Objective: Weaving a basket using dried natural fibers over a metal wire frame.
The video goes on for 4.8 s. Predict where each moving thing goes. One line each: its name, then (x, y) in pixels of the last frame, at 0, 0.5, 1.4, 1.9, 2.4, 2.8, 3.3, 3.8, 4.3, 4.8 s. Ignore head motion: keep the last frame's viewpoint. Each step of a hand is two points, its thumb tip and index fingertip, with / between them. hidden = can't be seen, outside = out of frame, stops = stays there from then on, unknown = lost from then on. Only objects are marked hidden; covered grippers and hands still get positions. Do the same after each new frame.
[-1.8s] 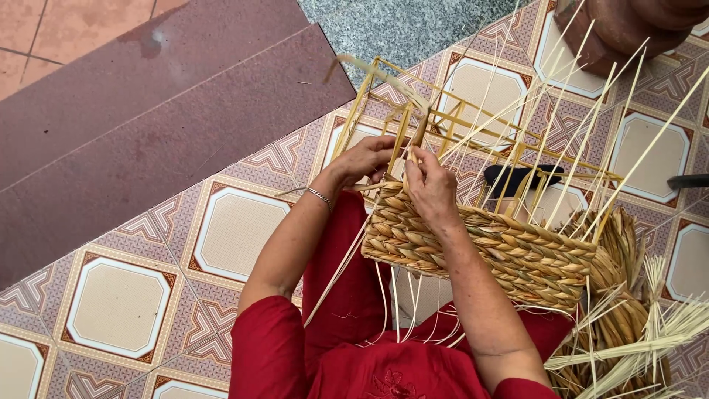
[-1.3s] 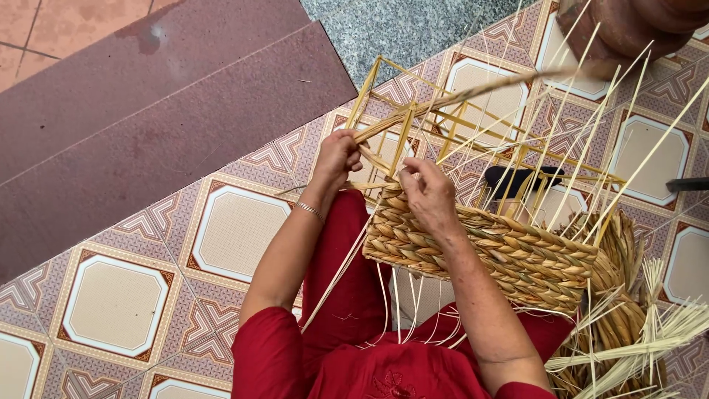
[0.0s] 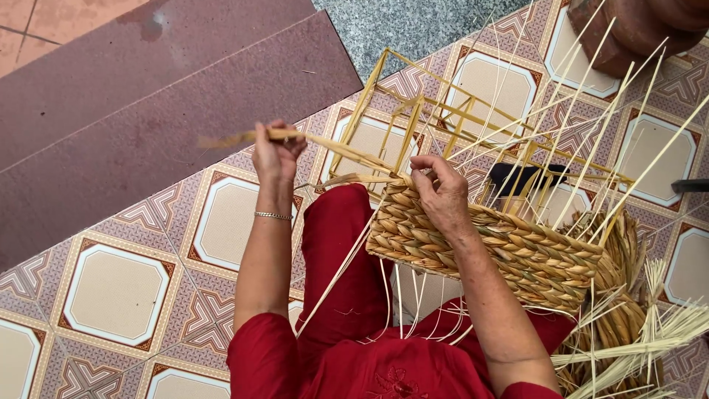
thick dried fiber strand: (299, 136) (302, 117) (352, 113) (366, 151) (351, 156) (353, 149) (424, 156) (454, 210) (454, 276) (454, 276)
left hand: (256, 125)/(284, 125) (415, 176)/(400, 122) (383, 166)/(377, 165) (389, 167)/(395, 171) (401, 170)/(405, 170) (400, 164)/(400, 167) (385, 158)/(382, 165) (395, 167)/(399, 156) (419, 171)/(426, 168) (410, 174)/(422, 163)
right hand: (415, 173)/(413, 163) (417, 155)/(420, 147) (421, 159)/(422, 154) (421, 167)/(416, 150) (426, 157)/(427, 163) (403, 176)/(409, 163) (425, 166)/(446, 166) (475, 245)/(512, 250) (447, 202)/(442, 185) (432, 175)/(422, 169)

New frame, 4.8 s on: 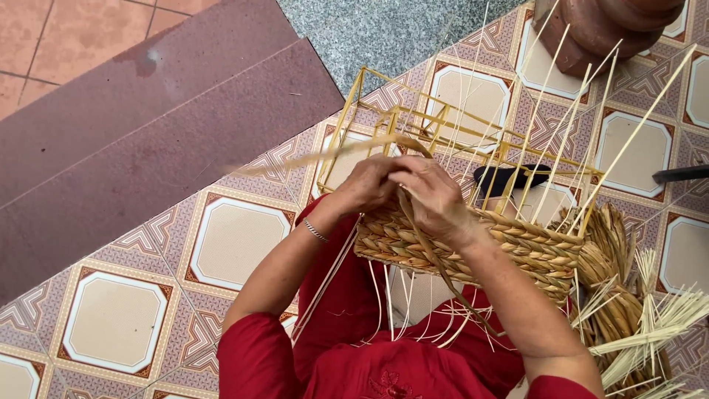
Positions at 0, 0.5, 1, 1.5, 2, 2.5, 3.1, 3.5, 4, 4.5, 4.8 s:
thick dried fiber strand: (441, 270) (441, 270) (435, 235) (493, 174) (519, 203) (524, 225) (583, 193) (566, 196) (524, 231) hidden hidden
left hand: (393, 177)/(402, 165) (395, 183)/(390, 175) (406, 167)/(412, 160) (416, 202)/(413, 187) (416, 185)/(413, 180) (411, 167)/(421, 134) (427, 204)/(433, 193) (434, 177)/(432, 178) (426, 174)/(423, 169) (423, 185)/(426, 185) (439, 209)/(439, 199)
right hand: (409, 175)/(398, 170) (415, 186)/(431, 187) (407, 217)/(429, 191) (455, 169)/(466, 163) (444, 193)/(445, 192) (437, 213)/(446, 205) (473, 177)/(484, 176) (474, 204)/(478, 200) (442, 209)/(456, 204) (473, 224)/(476, 218) (494, 175)/(504, 176)

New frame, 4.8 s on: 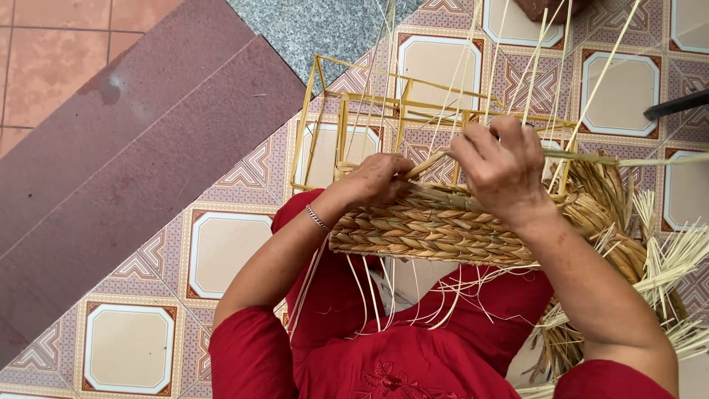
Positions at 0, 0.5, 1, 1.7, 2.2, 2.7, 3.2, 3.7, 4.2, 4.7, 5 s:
partly woven basket on yellow wire frame: (445, 205) (451, 204) (450, 210) (457, 205) (461, 204) stops
thin pale reed stick: hidden hidden hidden hidden hidden (641, 213) (346, 296) (356, 263) hidden hidden hidden
left hand: (410, 190)/(410, 179) (417, 175)/(411, 168) (409, 168)/(405, 163) (410, 170)/(406, 161) (413, 168)/(409, 160) (413, 176)/(413, 167) (414, 191)/(412, 185) (412, 195)/(410, 186) (413, 166)/(429, 140) (430, 191)/(443, 177) (456, 196)/(436, 191)
right hand: (453, 147)/(463, 146) (453, 183)/(455, 181) (481, 203)/(496, 208) (546, 234)/(540, 228) (543, 228)/(546, 232) (636, 213)/(635, 213) (450, 185)/(455, 185) (417, 182)/(431, 182) (448, 213)/(456, 195) (486, 164)/(491, 166) (484, 175)/(492, 176)

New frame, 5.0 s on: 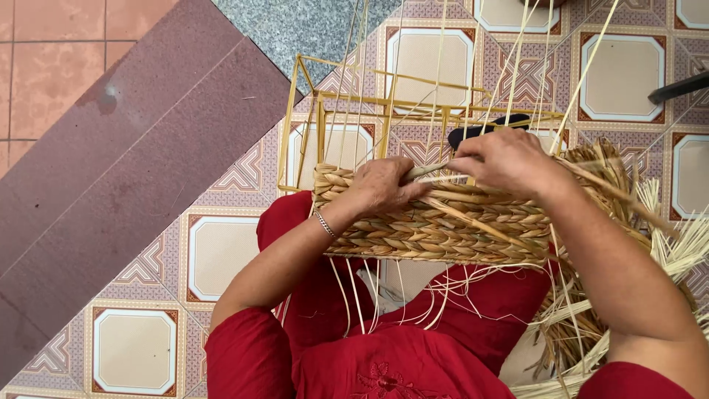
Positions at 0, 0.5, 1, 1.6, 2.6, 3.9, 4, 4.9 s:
left hand: (424, 190)/(405, 186) (395, 181)/(394, 179) (399, 159)/(405, 131) (417, 197)/(422, 186) (424, 163)/(421, 140) (427, 175)/(430, 176) (429, 177)/(429, 169) (437, 173)/(421, 168)
right hand: (451, 167)/(461, 168) (423, 178)/(440, 172) (432, 212)/(445, 188) (471, 148)/(473, 143) (446, 203)/(448, 193) (444, 151)/(445, 132) (441, 151)/(444, 138) (530, 180)/(513, 188)

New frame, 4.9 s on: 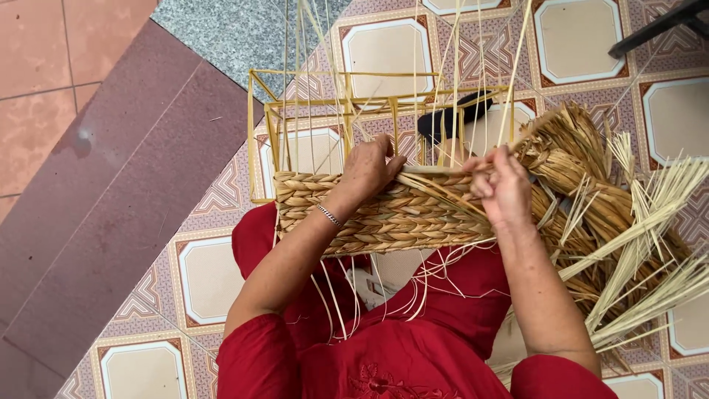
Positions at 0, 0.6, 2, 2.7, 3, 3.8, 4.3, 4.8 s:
left hand: (402, 160)/(387, 157) (396, 164)/(410, 158) (416, 153)/(407, 119) (414, 153)/(407, 140) (427, 170)/(433, 161) (420, 155)/(426, 128) (436, 177)/(448, 157) (444, 166)/(442, 155)
right hand: (491, 149)/(478, 160) (465, 183)/(466, 177) (437, 192)/(441, 172) (438, 158)/(438, 137) (452, 155)/(450, 149) (464, 174)/(473, 173) (487, 156)/(485, 155) (480, 164)/(484, 168)

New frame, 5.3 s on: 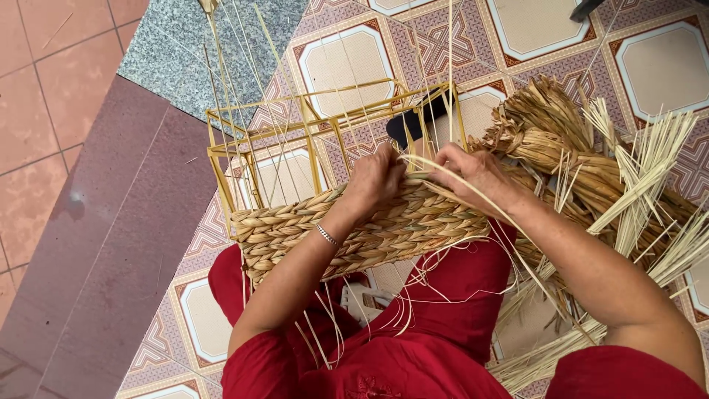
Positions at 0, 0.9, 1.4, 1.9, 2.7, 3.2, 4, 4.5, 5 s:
partly woven basket on yellow wire frame: (354, 203) (356, 205) (353, 203) (350, 200) (350, 204) (346, 205) (344, 207) (339, 204) (336, 204)
left hand: (404, 165)/(394, 164) (428, 193)/(422, 180) (415, 173)/(408, 169) (412, 150)/(397, 119) (427, 181)/(432, 169) (443, 170)/(431, 162) (415, 154)/(413, 143) (415, 162)/(410, 157) (410, 163)/(407, 158)
right hand: (434, 179)/(442, 169) (443, 135)/(448, 135) (442, 163)/(448, 162) (440, 201)/(455, 186) (454, 143)/(454, 142) (456, 151)/(463, 156) (505, 144)/(506, 149) (489, 185)/(497, 186) (486, 192)/(492, 193)

